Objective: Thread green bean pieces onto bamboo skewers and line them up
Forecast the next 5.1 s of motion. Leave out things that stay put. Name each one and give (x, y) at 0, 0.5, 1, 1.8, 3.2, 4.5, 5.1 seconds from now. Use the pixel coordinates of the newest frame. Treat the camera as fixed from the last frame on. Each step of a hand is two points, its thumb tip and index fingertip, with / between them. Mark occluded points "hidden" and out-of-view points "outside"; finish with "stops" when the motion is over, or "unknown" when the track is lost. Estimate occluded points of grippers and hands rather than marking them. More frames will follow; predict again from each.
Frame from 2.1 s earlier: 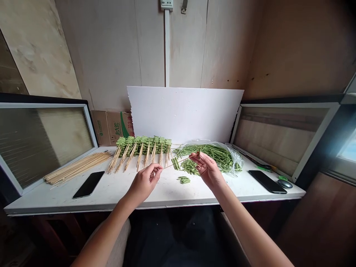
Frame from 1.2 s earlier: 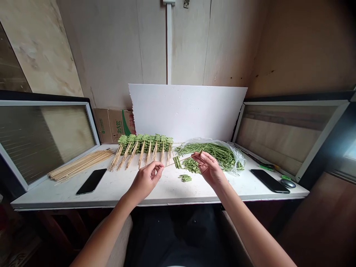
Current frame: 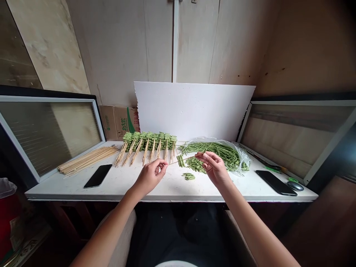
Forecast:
right hand: (204, 155)/(204, 154) (201, 158)/(203, 156) (201, 158)/(201, 156) (202, 155)/(200, 153) (201, 157)/(200, 158) stops

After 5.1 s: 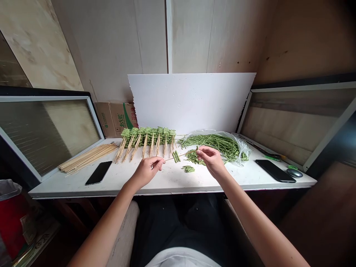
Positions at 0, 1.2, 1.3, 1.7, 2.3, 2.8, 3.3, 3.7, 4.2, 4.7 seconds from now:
bamboo skewer with green bean pieces: (177, 156) (178, 157) (177, 157) (179, 159) (181, 161) (181, 161) (181, 163) (180, 160) (177, 158) (177, 158)
short green bean piece: (197, 149) (196, 150) (196, 150) (196, 151) (187, 157) (186, 159) (184, 161) (183, 159) (179, 157) (179, 158)
left hand: (164, 161)/(165, 165) (165, 162)/(166, 166) (165, 162)/(166, 167) (167, 164)/(168, 170) (170, 165)/(170, 168) (170, 166)/(170, 171) (171, 167)/(172, 173) (170, 167)/(171, 171) (167, 164)/(168, 167) (167, 164)/(168, 167)
right hand: (197, 152)/(198, 151) (196, 152)/(197, 153) (195, 153)/(196, 153) (196, 154)/(196, 153) (187, 159)/(188, 159) (187, 162)/(187, 160) (186, 166)/(185, 163) (184, 162)/(183, 160) (191, 164)/(190, 166) (191, 160)/(190, 160)

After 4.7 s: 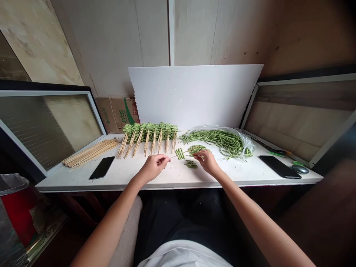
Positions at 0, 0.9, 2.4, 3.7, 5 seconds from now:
short green bean piece: (194, 155) (202, 144) (199, 145) (198, 144) (194, 145)
right hand: (194, 155)/(193, 156) (204, 143)/(201, 143) (200, 146)/(198, 146) (199, 145)/(198, 147) (196, 147)/(195, 147)

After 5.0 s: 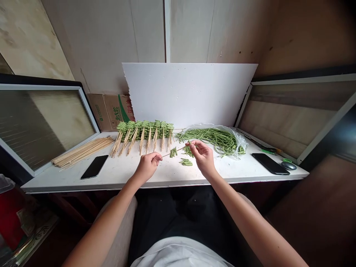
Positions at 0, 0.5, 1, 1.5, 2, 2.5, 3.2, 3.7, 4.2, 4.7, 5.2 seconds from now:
short green bean piece: (189, 143) (186, 147) (180, 152) (180, 152) (174, 147) (174, 147) (176, 146) (181, 149) stops
short green bean piece: hidden hidden hidden hidden hidden (187, 160) (196, 141) (200, 140) (197, 140) (196, 142) (195, 142)
right hand: (190, 145)/(190, 145) (186, 148)/(185, 149) (181, 152)/(181, 153) (180, 153)/(180, 155) (187, 156)/(185, 156) (185, 162)/(186, 163) (198, 142)/(196, 140) (201, 139)/(199, 139) (200, 140)/(196, 140) (199, 140)/(196, 141) (196, 142)/(194, 142)

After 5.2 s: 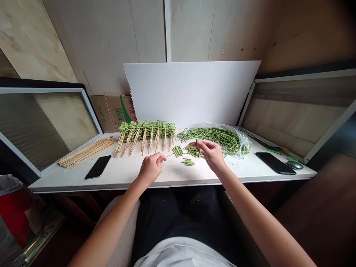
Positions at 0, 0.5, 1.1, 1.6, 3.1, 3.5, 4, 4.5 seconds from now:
short green bean piece: (196, 142) (195, 142) (185, 151) (185, 151) (181, 146) stops
right hand: (198, 142)/(196, 142) (196, 143)/(194, 143) (185, 151)/(185, 152) (185, 149)/(185, 151) (196, 145)/(194, 146) (198, 142)/(196, 140) (198, 142)/(195, 143) (197, 142)/(194, 143)

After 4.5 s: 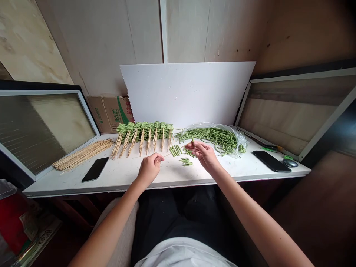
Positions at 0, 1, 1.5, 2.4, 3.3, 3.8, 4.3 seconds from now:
left hand: (160, 158)/(163, 161) (159, 159)/(163, 162) (155, 158)/(159, 160) (153, 160)/(159, 161) (157, 154)/(159, 157) (153, 157)/(158, 159) (150, 158)/(158, 159)

